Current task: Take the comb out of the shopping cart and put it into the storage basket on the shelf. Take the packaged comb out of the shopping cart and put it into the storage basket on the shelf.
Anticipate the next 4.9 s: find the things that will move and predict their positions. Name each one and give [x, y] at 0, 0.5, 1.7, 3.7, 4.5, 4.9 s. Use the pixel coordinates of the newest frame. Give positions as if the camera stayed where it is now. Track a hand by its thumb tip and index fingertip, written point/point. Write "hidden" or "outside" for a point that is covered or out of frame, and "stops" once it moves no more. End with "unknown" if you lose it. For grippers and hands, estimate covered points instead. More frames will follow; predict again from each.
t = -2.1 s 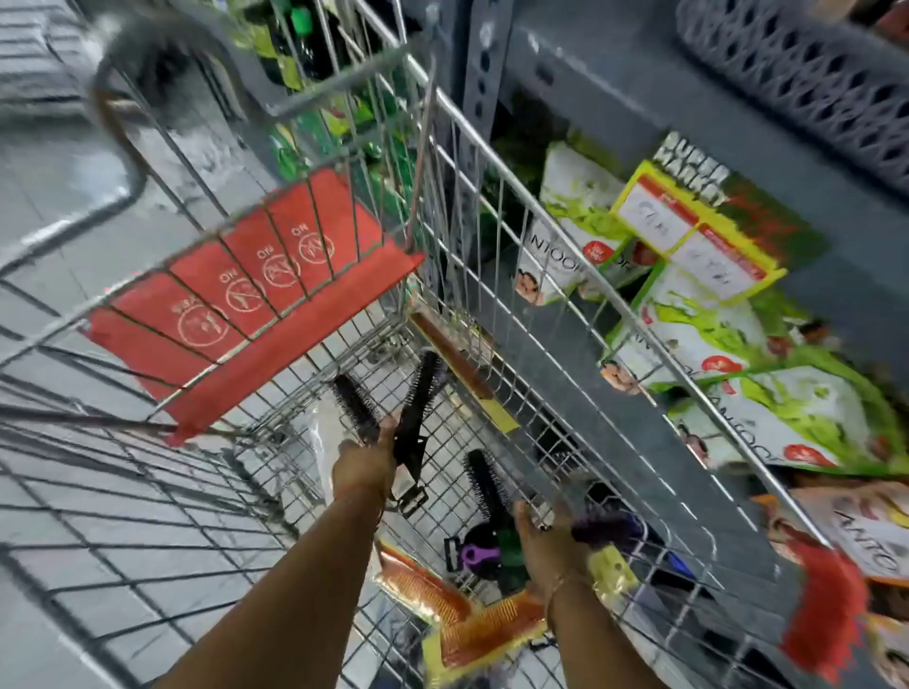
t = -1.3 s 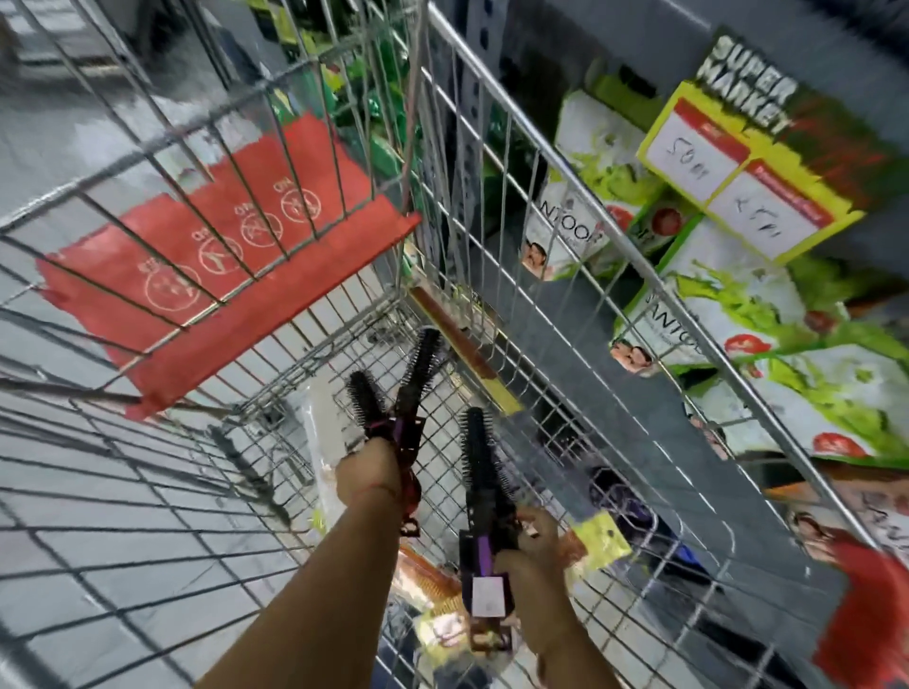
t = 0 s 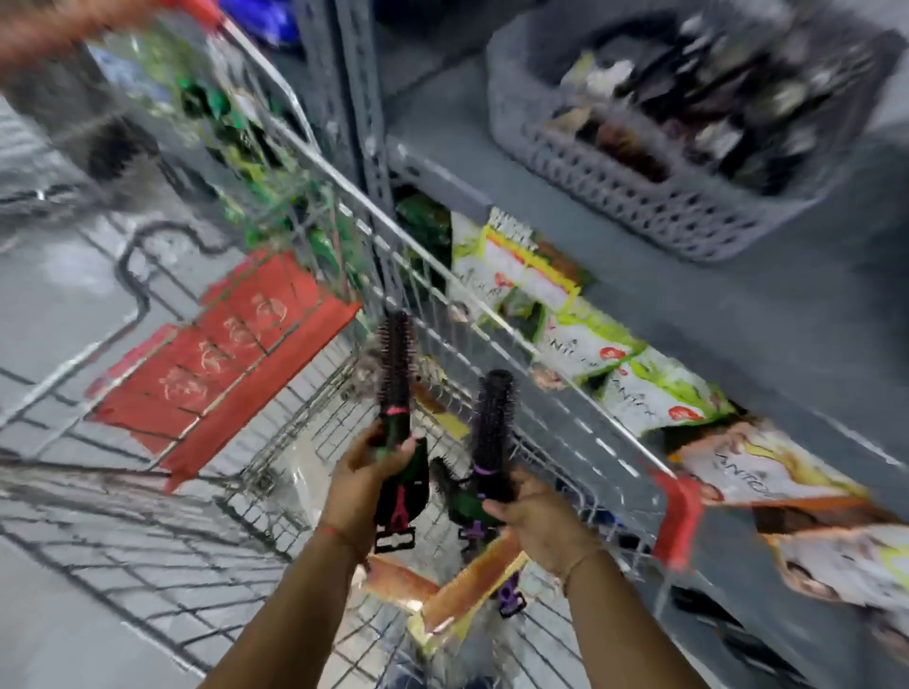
black round brush with pink trim: [396, 426] outside hidden hidden outside outside
black round brush with purple trim: [489, 469] outside hidden hidden outside outside
orange comb in yellow packet: [401, 584] [401, 584] [401, 584] [484, 576] outside outside
orange comb in yellow packet: [474, 582] [474, 582] [474, 582] [566, 520] hidden outside
left hand: [411, 448]/[403, 423] outside [435, 332]/[452, 361] [469, 580]/[450, 567] outside outside
right hand: [482, 511]/[473, 475] outside [506, 370]/[498, 369] [557, 515]/[565, 488] outside outside

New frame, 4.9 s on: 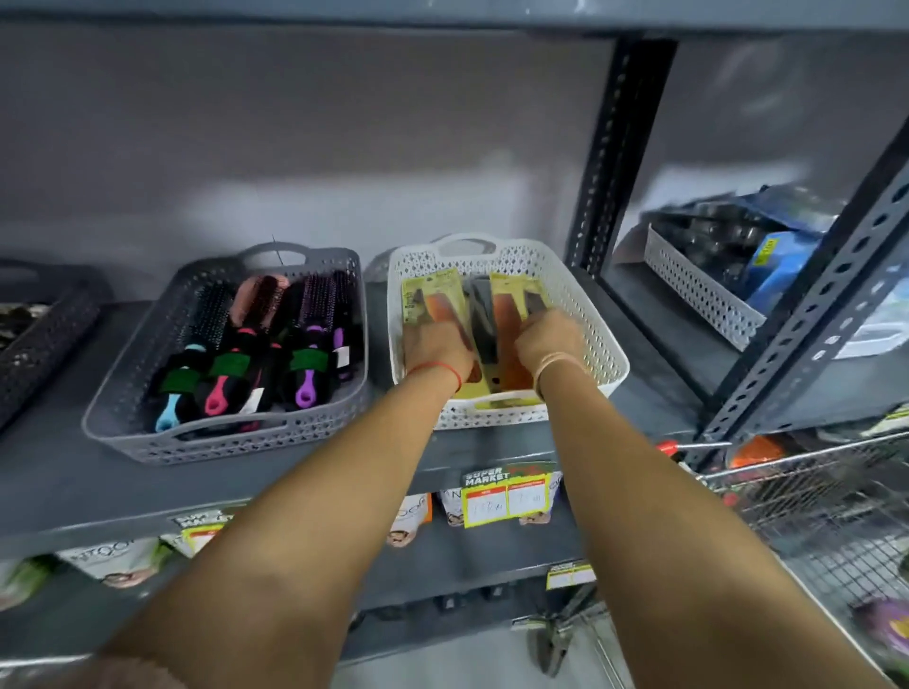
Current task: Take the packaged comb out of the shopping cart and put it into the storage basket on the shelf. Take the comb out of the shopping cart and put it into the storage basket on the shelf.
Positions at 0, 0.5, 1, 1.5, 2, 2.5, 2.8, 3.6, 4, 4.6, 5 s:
black round brush with purple trim: outside outside outside outside outside outside [74, 303] [190, 352] hidden hidden hidden
black round brush with purple trim: outside outside outside outside outside outside [207, 273] [244, 328] hidden hidden hidden
orange comb in yellow packet: [447, 330] hidden hidden hidden hidden hidden [424, 345] [424, 345] hidden hidden hidden
left hand: [469, 345]/[443, 330] outside outside outside outside outside [43, 312]/[82, 356] [130, 316]/[119, 338] outside outside outside
right hand: [532, 328]/[528, 337] outside outside outside outside outside [152, 283]/[174, 322] [167, 301]/[203, 287] outside outside outside

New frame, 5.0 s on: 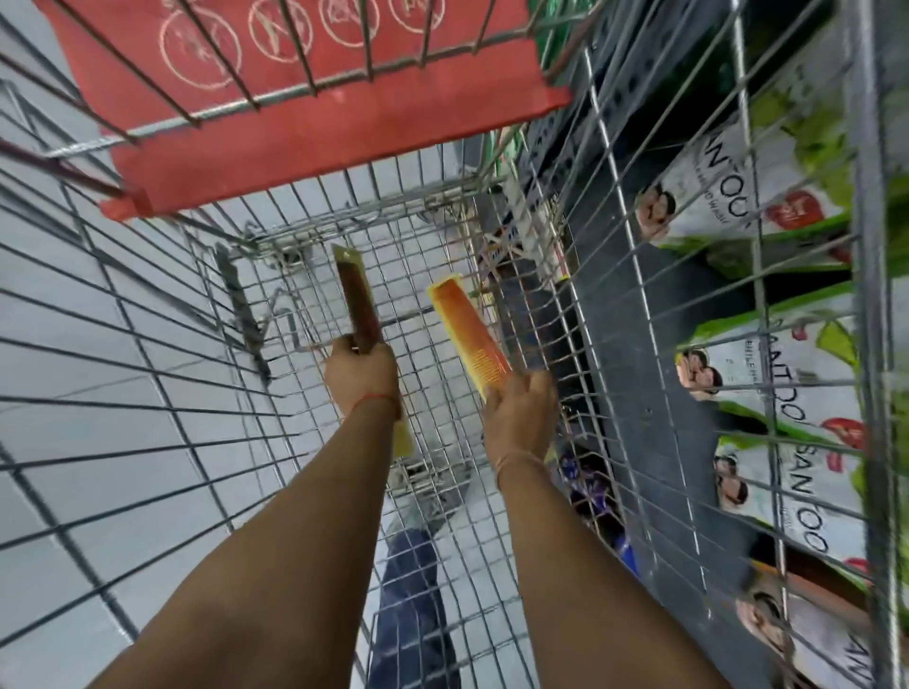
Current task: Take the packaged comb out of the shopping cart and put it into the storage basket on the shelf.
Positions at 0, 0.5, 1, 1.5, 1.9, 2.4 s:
orange comb in yellow packet: [369, 341] [400, 337] hidden hidden outside outside
left hand: [368, 346]/[363, 338] [375, 356]/[399, 370] unknown
right hand: [486, 384]/[502, 376] [489, 401]/[494, 396] unknown

